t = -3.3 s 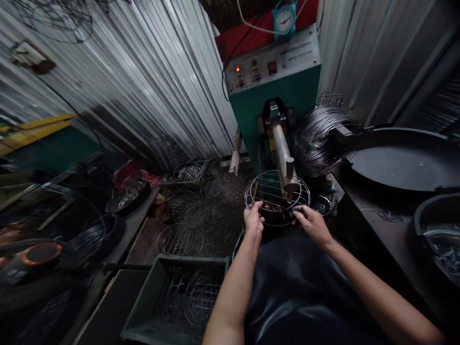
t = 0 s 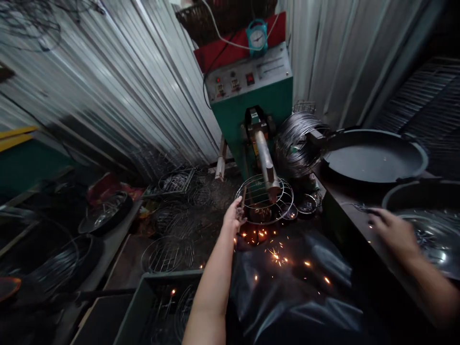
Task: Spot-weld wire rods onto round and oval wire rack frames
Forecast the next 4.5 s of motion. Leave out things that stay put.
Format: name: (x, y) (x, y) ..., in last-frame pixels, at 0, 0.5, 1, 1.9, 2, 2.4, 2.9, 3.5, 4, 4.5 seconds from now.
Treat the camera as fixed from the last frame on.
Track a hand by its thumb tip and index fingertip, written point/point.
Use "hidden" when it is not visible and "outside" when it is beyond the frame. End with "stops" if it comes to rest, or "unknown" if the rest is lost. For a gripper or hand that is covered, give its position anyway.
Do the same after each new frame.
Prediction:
left hand: (241, 196)/(241, 204) (245, 204)/(240, 209) (246, 208)/(241, 214) (245, 208)/(240, 215) (245, 208)/(240, 215) (245, 205)/(238, 210) (245, 203)/(235, 206) (245, 202)/(239, 208) (245, 203)/(241, 210) (243, 198)/(241, 202)
right hand: (365, 218)/(361, 213) (402, 232)/(408, 240) unknown

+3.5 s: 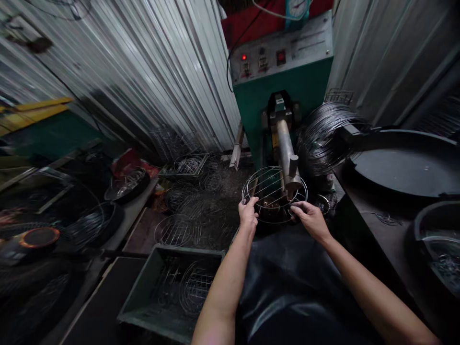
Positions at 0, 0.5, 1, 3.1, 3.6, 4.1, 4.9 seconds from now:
round wire rack: (275, 194) (275, 196) (272, 201) (268, 212) (269, 210) (270, 209) (257, 215)
left hand: (259, 196)/(251, 200) (258, 196)/(253, 202) (256, 191)/(253, 194) (250, 215)/(248, 218) stops
right hand: (290, 205)/(290, 208) (291, 205)/(290, 207) (446, 267)/(457, 270) (456, 283)/outside (424, 263)/(418, 260) (336, 253)/(336, 258) (346, 271)/(342, 274)

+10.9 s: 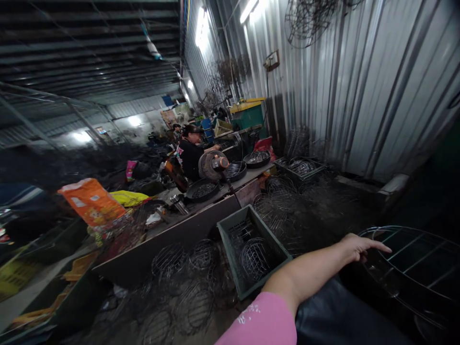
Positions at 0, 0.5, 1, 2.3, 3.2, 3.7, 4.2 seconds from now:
round wire rack: (413, 268) (425, 273) (438, 278) (438, 281) (438, 281) (443, 281) (447, 278)

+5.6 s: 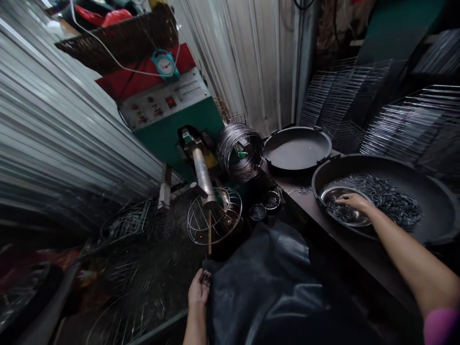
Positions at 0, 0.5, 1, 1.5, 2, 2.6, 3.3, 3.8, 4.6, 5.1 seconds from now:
left hand: (203, 273)/(202, 272) (188, 247)/(189, 248) (180, 230)/(184, 230) (191, 221)/(192, 224) (193, 219)/(192, 225) (192, 222)/(188, 230) (195, 221)/(190, 228) (194, 221)/(189, 228) (195, 216)/(192, 221) (198, 226)/(194, 228)
right hand: (337, 200)/(338, 201) (340, 203)/(340, 205) (333, 197)/(333, 199) (284, 242)/(284, 241) (284, 238)/(283, 235) (228, 223)/(231, 223) (224, 223)/(228, 223) (223, 222)/(227, 221) (256, 225)/(255, 221) (224, 227)/(228, 226)

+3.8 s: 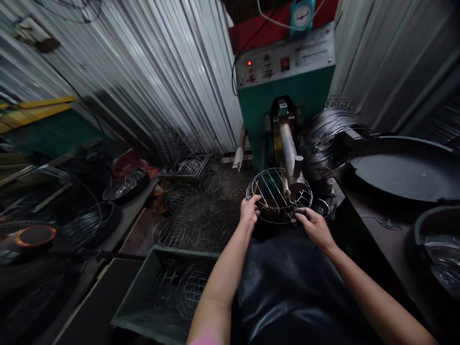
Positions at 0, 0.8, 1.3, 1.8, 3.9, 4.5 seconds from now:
left hand: (261, 195)/(252, 199) (260, 191)/(254, 194) (264, 202)/(257, 202) (262, 208)/(250, 205) (263, 190)/(259, 195) (262, 197)/(254, 199)
right hand: (295, 212)/(294, 213) (322, 234)/(320, 228) (299, 219)/(298, 219) (293, 222)/(291, 222) (310, 213)/(304, 208) (303, 208)/(297, 203)

